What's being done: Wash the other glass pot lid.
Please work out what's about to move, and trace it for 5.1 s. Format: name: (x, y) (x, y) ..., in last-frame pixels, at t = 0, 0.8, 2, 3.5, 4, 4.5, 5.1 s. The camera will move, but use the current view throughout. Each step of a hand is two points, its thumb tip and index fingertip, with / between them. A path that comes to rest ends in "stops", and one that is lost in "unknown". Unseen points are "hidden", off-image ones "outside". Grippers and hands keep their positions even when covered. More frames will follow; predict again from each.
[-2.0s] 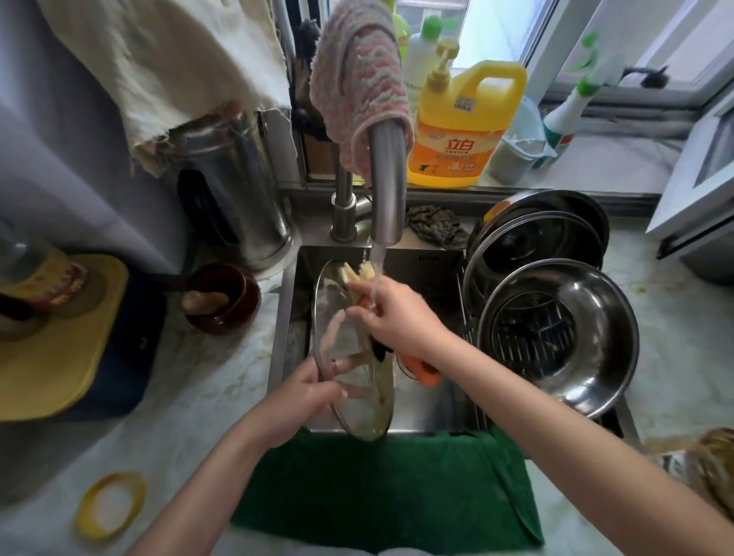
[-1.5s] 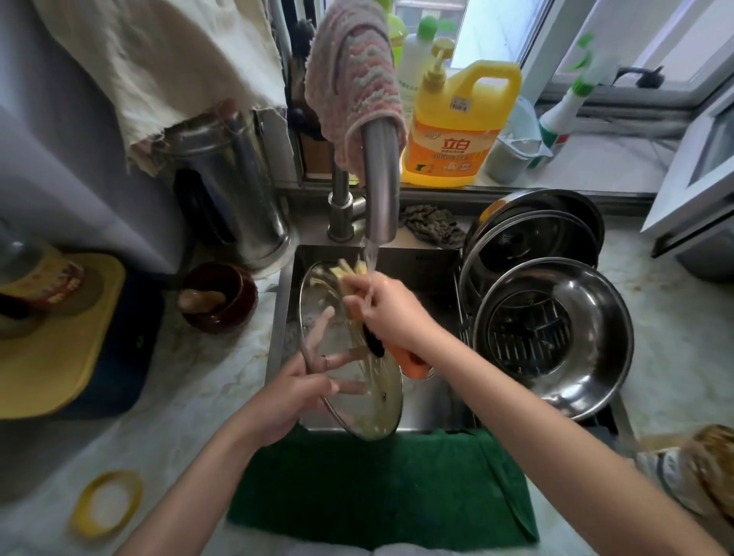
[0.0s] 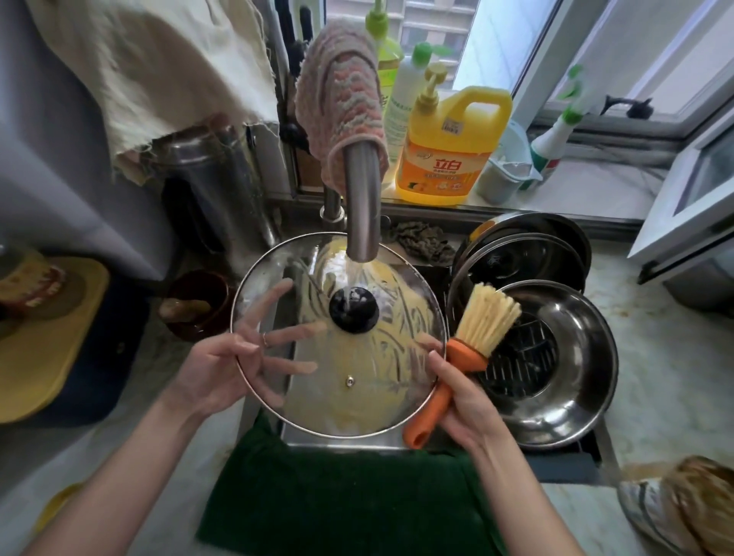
glass pot lid with black knob: (341, 335) (398, 317) (354, 351) (370, 317) (388, 316) (376, 328) (354, 363)
bamboo pot brush with orange handle: (463, 360) (489, 349) (442, 324) (455, 336) (469, 335) (464, 334) (444, 338)
left hand: (271, 347)/(295, 284) (358, 305)/(345, 287) (357, 279)/(356, 266) (335, 345)/(335, 315) (340, 309)/(336, 293) (350, 319)/(348, 294) (369, 283)/(366, 264)
right hand: (430, 358)/(414, 340) (435, 343)/(433, 318) (397, 346)/(385, 328) (407, 337)/(401, 312) (419, 337)/(411, 311) (412, 345)/(404, 319) (397, 362)/(386, 338)

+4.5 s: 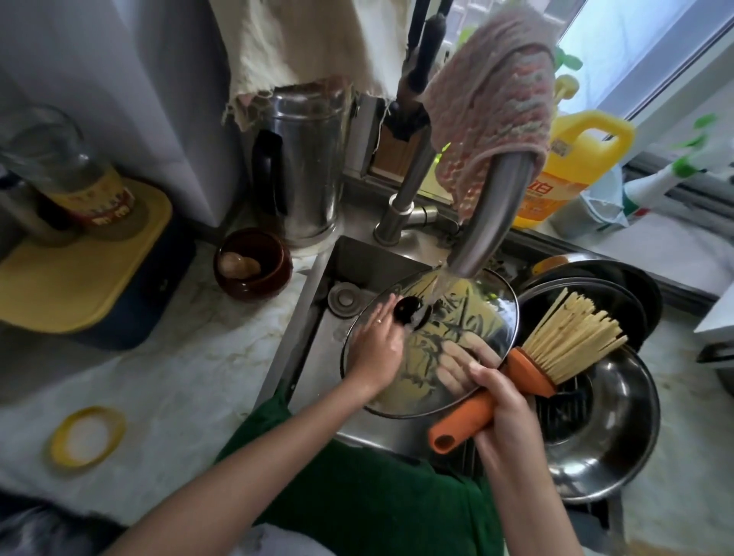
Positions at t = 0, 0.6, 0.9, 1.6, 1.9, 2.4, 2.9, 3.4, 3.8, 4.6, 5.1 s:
glass pot lid with black knob: (430, 340) (401, 370) (397, 361) (378, 357) (407, 338) (447, 323) (436, 333) (403, 347) (385, 370) (391, 372) (404, 375)
bamboo pot brush with orange handle: (526, 374) (505, 373) (465, 372) (453, 354) (505, 370) (548, 368) (526, 367) (429, 377) (426, 397) (437, 331) (402, 351)
left hand: (397, 321)/(398, 294) (424, 289)/(423, 267) (413, 286)/(409, 268) (411, 293)/(408, 268) (417, 377)/(433, 335) (403, 308)/(402, 281) (385, 303)/(382, 285) (400, 295)/(399, 316) (348, 378)/(376, 346) (326, 388)/(368, 332) (349, 384)/(379, 317)
right hand: (465, 368)/(461, 339) (449, 383)/(438, 353) (417, 389)/(415, 349) (411, 369)/(411, 343) (450, 363)/(445, 336) (480, 356)/(479, 321) (465, 359)/(463, 329) (411, 389)/(413, 394) (408, 419)/(403, 422) (435, 341)/(447, 297) (408, 361)/(399, 320)

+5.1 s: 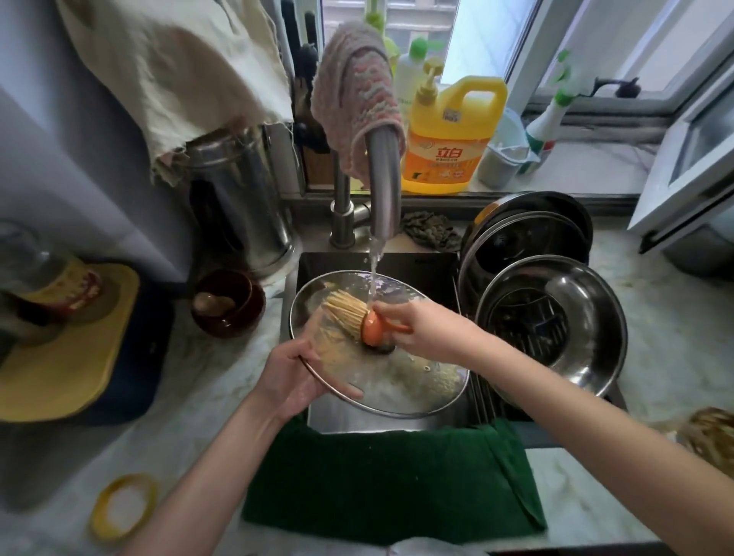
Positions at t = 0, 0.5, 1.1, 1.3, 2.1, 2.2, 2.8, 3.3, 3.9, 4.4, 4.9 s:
glass pot lid with black knob: (378, 344) (372, 341) (361, 328) (359, 323) (336, 320) (329, 321) (328, 313) (343, 329) (338, 327) (354, 337) (350, 337)
bamboo pot brush with orange handle: (375, 327) (404, 312) (364, 343) (368, 316) (391, 311) (384, 344) (396, 308) (363, 318) (397, 318) (370, 307) (346, 326)
left hand: (330, 363)/(346, 305) (319, 367)/(335, 297) (321, 356)/(329, 289) (327, 332)/(322, 282) (295, 327)/(289, 286) (291, 332)/(284, 288) (295, 339)/(279, 285) (315, 365)/(300, 293) (309, 369)/(297, 289) (319, 374)/(310, 297) (312, 368)/(311, 293)
right hand: (382, 333)/(364, 302) (412, 313)/(397, 284) (382, 345)/(355, 310) (377, 327)/(360, 294) (396, 322)/(384, 290) (397, 349)/(377, 321) (402, 317)/(398, 297) (371, 333)/(364, 298) (403, 330)/(398, 295) (376, 320)/(371, 283) (361, 337)/(344, 302)

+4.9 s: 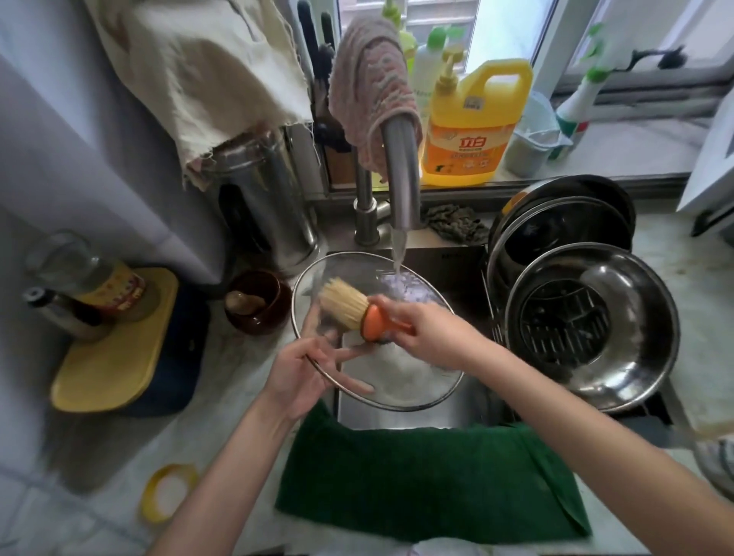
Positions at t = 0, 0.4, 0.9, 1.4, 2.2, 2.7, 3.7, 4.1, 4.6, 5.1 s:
glass pot lid with black knob: (377, 331) (386, 336) (374, 331) (368, 327) (384, 321) (365, 313) (387, 291) (421, 292) (426, 313) (411, 315)
bamboo pot brush with orange handle: (374, 321) (372, 328) (434, 294) (430, 289) (394, 355) (448, 353) (509, 294) (529, 302) (538, 320) (524, 328)
left hand: (341, 361)/(338, 289) (341, 359)/(350, 296) (322, 362)/(328, 286) (318, 359)/(324, 283) (343, 346)/(345, 283) (343, 347)/(321, 279) (311, 302)/(338, 257) (411, 297)/(397, 259) (437, 319)/(446, 286) (417, 305)/(426, 273)
right hand: (388, 331)/(371, 298) (386, 333)/(366, 300) (448, 297)/(424, 264) (439, 293)/(430, 260) (412, 366)/(387, 322) (458, 359)/(443, 325) (459, 323)/(459, 278) (473, 327)/(478, 284) (484, 344)/(488, 305) (474, 350)/(466, 316)

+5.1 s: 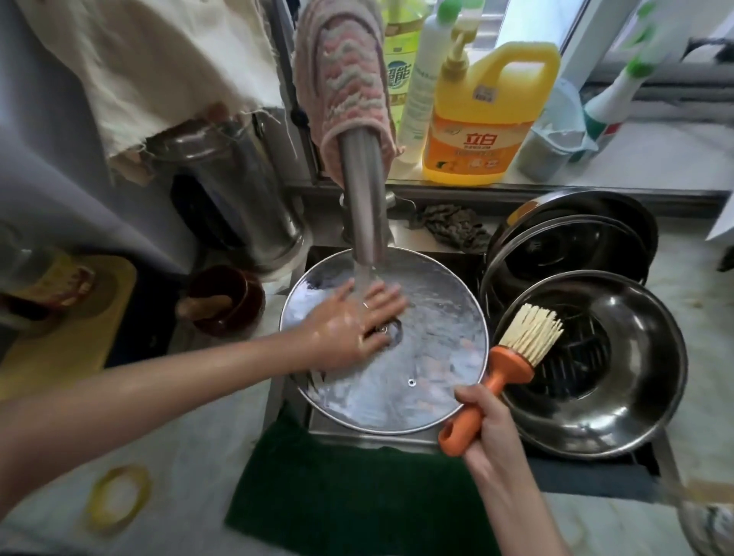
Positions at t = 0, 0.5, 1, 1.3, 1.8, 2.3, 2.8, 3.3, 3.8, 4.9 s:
glass pot lid with black knob: (384, 339) (364, 337) (382, 323) (377, 330) (399, 326) (415, 331) (387, 314) (384, 344) (414, 352) (384, 342)
bamboo pot brush with orange handle: (507, 370) (486, 370) (503, 367) (500, 372) (522, 354) (526, 331) (506, 349) (508, 367) (549, 383) (474, 322)
left hand: (392, 330)/(408, 291) (394, 329)/(417, 297) (432, 350)/(458, 313) (441, 391)/(476, 362) (387, 290)/(391, 253) (401, 393)/(427, 362) (359, 301)/(368, 286) (311, 334)/(325, 306) (331, 286)/(335, 279) (423, 269)/(418, 262)
right hand: (447, 390)/(445, 345) (427, 392)/(422, 354) (439, 385)/(436, 350) (438, 393)/(439, 357) (448, 371)/(469, 326) (460, 357)/(480, 317) (469, 361)/(470, 342) (459, 374)/(463, 362) (473, 395)/(468, 346) (411, 361)/(414, 319)

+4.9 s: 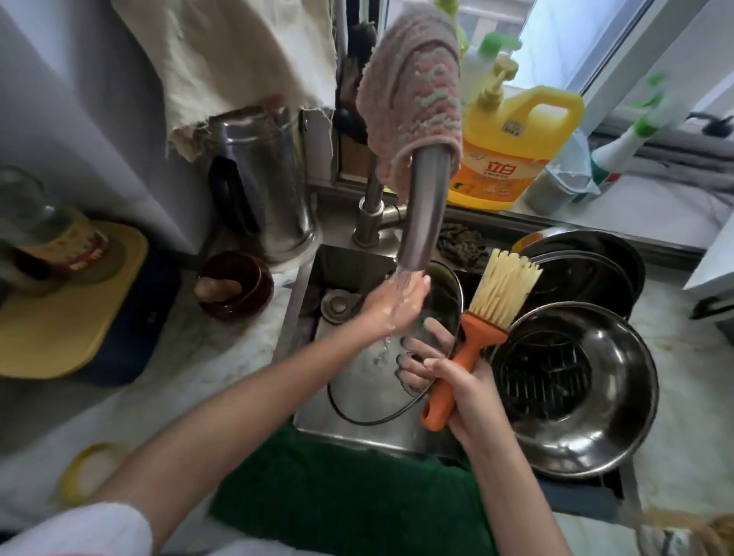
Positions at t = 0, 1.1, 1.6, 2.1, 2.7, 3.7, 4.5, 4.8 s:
glass pot lid with black knob: (393, 343) (358, 344) (406, 333) (421, 333) (424, 354) (386, 343) (384, 331) (376, 328)
bamboo pot brush with orange handle: (482, 332) (453, 344) (512, 362) (531, 367) (546, 352) (472, 325) (519, 309) (513, 357)
left hand: (432, 279)/(423, 272) (385, 385)/(402, 346) (367, 326)/(371, 298) (365, 298)/(365, 278) (396, 293)/(398, 276) (380, 373)/(379, 332) (336, 316)/(347, 305) (318, 326)/(330, 317)
right hand: (420, 363)/(422, 325) (396, 364)/(395, 331) (440, 373)/(445, 328) (462, 382)/(462, 331) (477, 391)/(465, 337) (416, 351)/(417, 321) (481, 320)/(472, 307) (479, 365)/(480, 361)

